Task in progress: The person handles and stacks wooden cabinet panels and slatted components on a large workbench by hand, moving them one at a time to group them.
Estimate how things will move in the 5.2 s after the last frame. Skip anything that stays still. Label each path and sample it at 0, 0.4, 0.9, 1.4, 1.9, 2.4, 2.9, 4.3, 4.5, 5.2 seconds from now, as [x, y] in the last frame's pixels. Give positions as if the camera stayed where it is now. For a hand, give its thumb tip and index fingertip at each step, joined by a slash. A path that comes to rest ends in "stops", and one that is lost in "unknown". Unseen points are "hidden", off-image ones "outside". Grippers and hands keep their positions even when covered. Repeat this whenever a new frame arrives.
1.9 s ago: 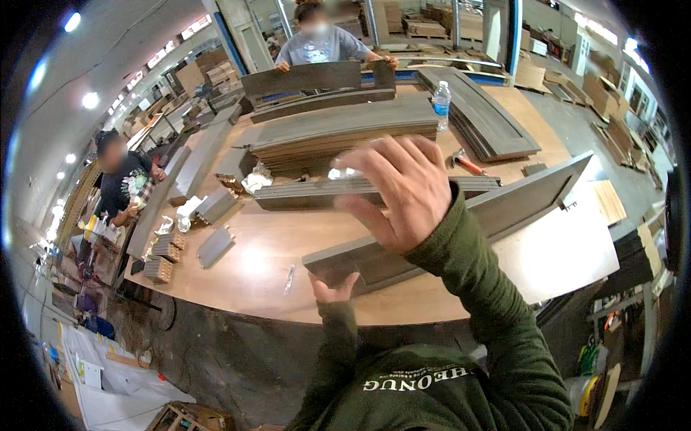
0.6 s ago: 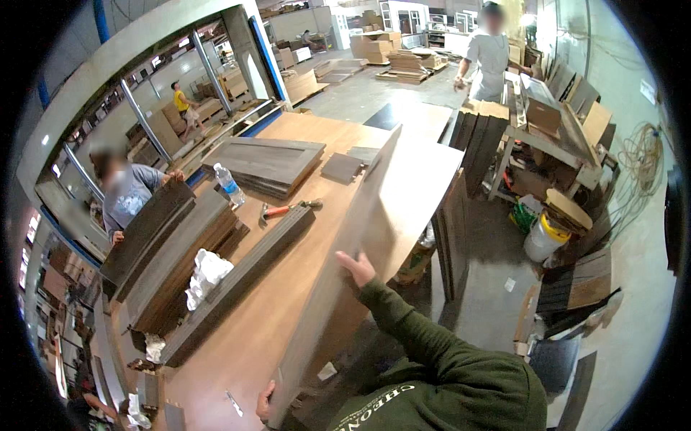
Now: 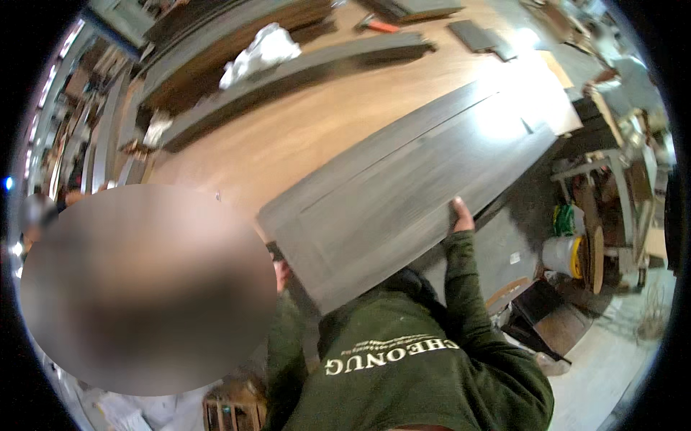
grey shaker cabinet door: [405, 194] [408, 183] [432, 166] [486, 150] [539, 96] [548, 95] [501, 81] [531, 115] [563, 115] [642, 231]
left hand: [274, 266]/[269, 255] [315, 244]/[308, 236] [302, 237]/[297, 236] [341, 204]/[327, 196] [456, 140]/[436, 127] [450, 116]/[433, 109] [437, 115]/[423, 109] [432, 106]/[419, 101] [430, 101]/[416, 95] [575, 103]/[569, 98]
right hand: [459, 199]/[449, 198] [465, 199]/[458, 194] [448, 194]/[438, 196] [484, 173]/[462, 164] [478, 143]/[455, 139] [587, 76]/[588, 73] unknown

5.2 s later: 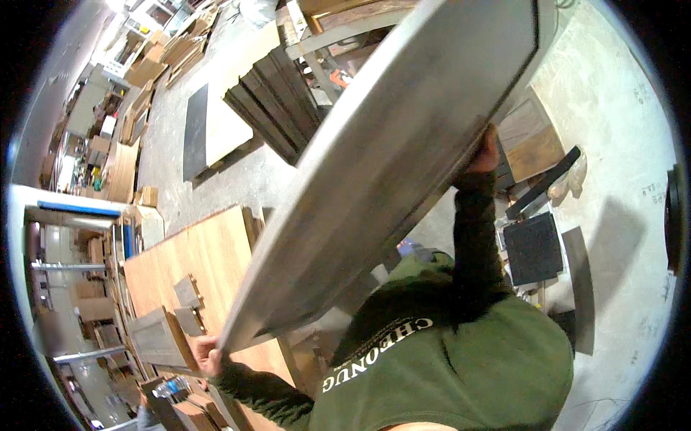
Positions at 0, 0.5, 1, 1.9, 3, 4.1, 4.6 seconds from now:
grey shaker cabinet door: [389, 172] [382, 49] [325, 237] [298, 256] [319, 360] hidden hidden
stack of small grey doweled panels: [189, 321] [189, 321] [189, 321] [189, 321] [189, 321] [184, 297] [201, 263]
left hand: [218, 352]/[216, 340] [346, 212]/[331, 203] [359, 261]/[351, 258] [312, 280]/[310, 286] [347, 413]/[350, 413] [310, 430]/outside [318, 425]/outside
right hand: [487, 126]/[468, 113] [450, 105]/[438, 101] [330, 154]/[333, 161] [341, 234]/[345, 234] [272, 358]/[272, 353] [200, 300]/[177, 279] [221, 259]/[192, 253]

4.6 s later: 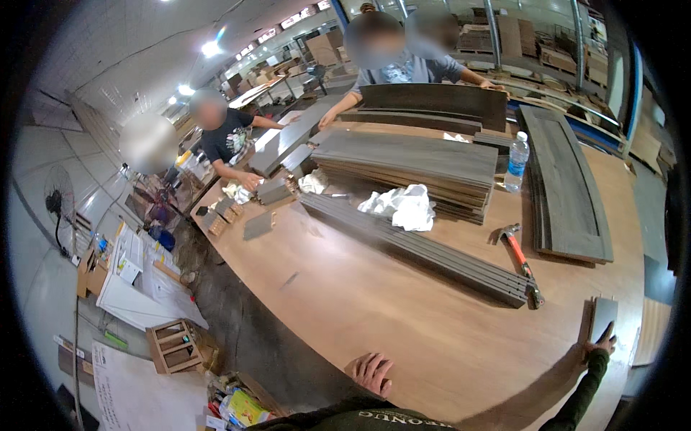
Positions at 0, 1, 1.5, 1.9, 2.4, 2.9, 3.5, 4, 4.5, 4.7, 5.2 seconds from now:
stack of small grey doweled panels: [602, 321] [407, 341] [395, 313] [377, 308] [286, 243] [287, 252] [270, 255] [259, 250] stops
bundle of short grey doweled slats: [274, 191] [274, 191] [274, 191] [274, 191] [274, 191] [274, 191] [287, 186] [277, 200] [319, 240] [294, 234] [305, 236]
single short grey slat: hidden hidden hidden hidden hidden hidden hidden [258, 178] [258, 178] [266, 185] [279, 195]
small silver utility knife: [289, 280] [306, 282] hidden hidden hidden hidden hidden hidden hidden hidden hidden
left hand: [388, 378]/[389, 362] [311, 289]/[313, 284] [344, 266]/[351, 263] [330, 238]/[332, 226] [257, 253]/[249, 243] [265, 241]/[268, 217] [286, 200]/[283, 178] [280, 201]/[283, 192] [311, 205]/[313, 197] [277, 189]/[277, 184] [284, 206]/[287, 193]
right hand: [590, 349]/[615, 321] [390, 373]/[435, 348] [376, 345]/[419, 324] [365, 343]/[400, 312] [298, 268]/[296, 233] [298, 276]/[297, 242] [284, 277]/[273, 245] [263, 245]/[264, 209] [325, 265]/[340, 235] [302, 254]/[315, 227] [309, 257]/[323, 230]

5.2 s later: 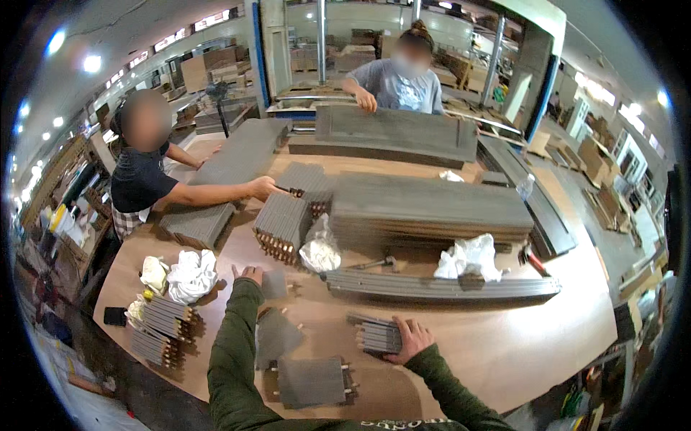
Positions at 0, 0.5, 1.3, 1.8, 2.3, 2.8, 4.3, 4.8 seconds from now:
stack of small grey doweled panels: [312, 381] [312, 381] [304, 376] stops
bundle of short grey doweled slats: [379, 335] [385, 348] [383, 348] [550, 338] [584, 319] [583, 324] stops
single short grey slat: [271, 283] [396, 309] hidden hidden hidden hidden hidden hidden
left hand: [264, 293]/[259, 272] [363, 318]/[367, 280] [350, 383]/[345, 363] [388, 402]/[384, 380] [399, 402]/[396, 384] [370, 391]/[359, 365] [224, 399]/[220, 372] [227, 395]/[223, 371]
right hand: [389, 355]/[397, 318] [392, 359]/[393, 324] [387, 365]/[388, 320] [524, 357]/[548, 336] [568, 329]/[583, 319] [552, 321]/[570, 309] [347, 388]/[354, 348] [349, 388]/[354, 348]

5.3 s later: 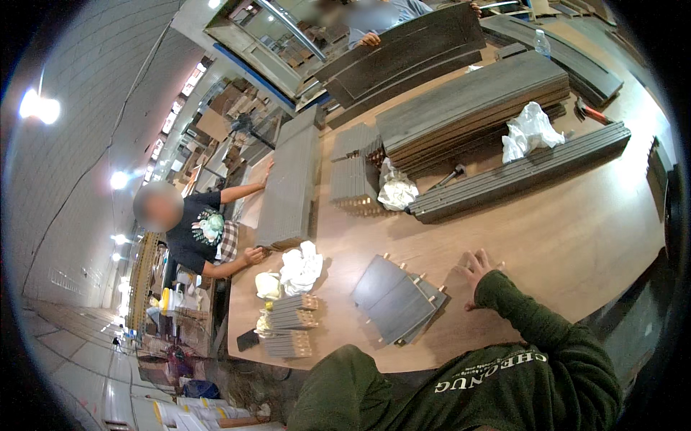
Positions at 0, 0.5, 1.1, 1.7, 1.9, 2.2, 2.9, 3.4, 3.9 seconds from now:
large bundle of grey doweled slats: [355, 185] [355, 185] [359, 182] [360, 206] [370, 218] [370, 223] stops
left hand: [352, 338]/[346, 322] [365, 267]/[360, 254] [371, 191]/[341, 176] [378, 224]/[349, 202] [392, 237]/[360, 213] [395, 243]/[359, 226] [407, 312]/[377, 300] [382, 320]/[356, 306] [374, 305]/[357, 285]
right hand: [466, 312]/[460, 269] [470, 312]/[461, 271] [469, 311]/[461, 272] [468, 312]/[460, 267] [469, 307]/[459, 262] [477, 303]/[461, 261] [480, 300]/[472, 254] [483, 282]/[484, 249] [491, 272]/[496, 254]

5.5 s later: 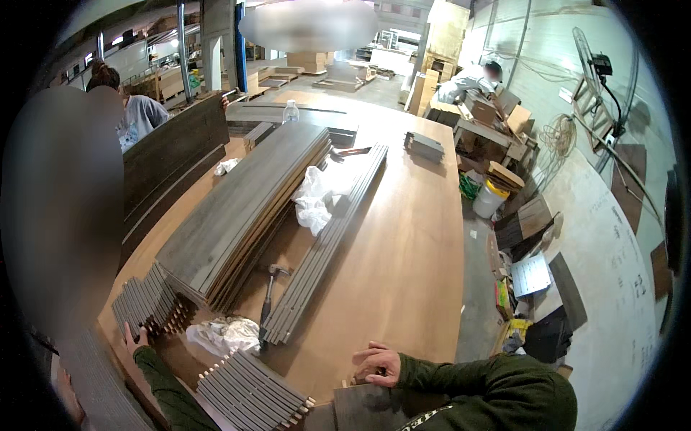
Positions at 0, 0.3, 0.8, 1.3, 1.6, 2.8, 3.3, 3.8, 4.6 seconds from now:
small bundle of grey doweled slats: [134, 310] [138, 318] [192, 409] outside [387, 303] [390, 140] stops
left hand: [141, 328]/[124, 320] [154, 336]/[136, 327] [210, 420]/[169, 416] outside [391, 322]/[361, 281] [398, 146]/[378, 136] [411, 202]/[397, 185] [420, 256]/[398, 246] [352, 414]/[358, 407]
right hand: [369, 379]/[362, 374] [373, 375]/[365, 371] [355, 378]/[347, 376] [345, 382]/[335, 377] [406, 301]/[399, 295] [419, 165]/[435, 151] [420, 155]/[437, 150] [427, 156]/[432, 154] [391, 345]/[364, 319]

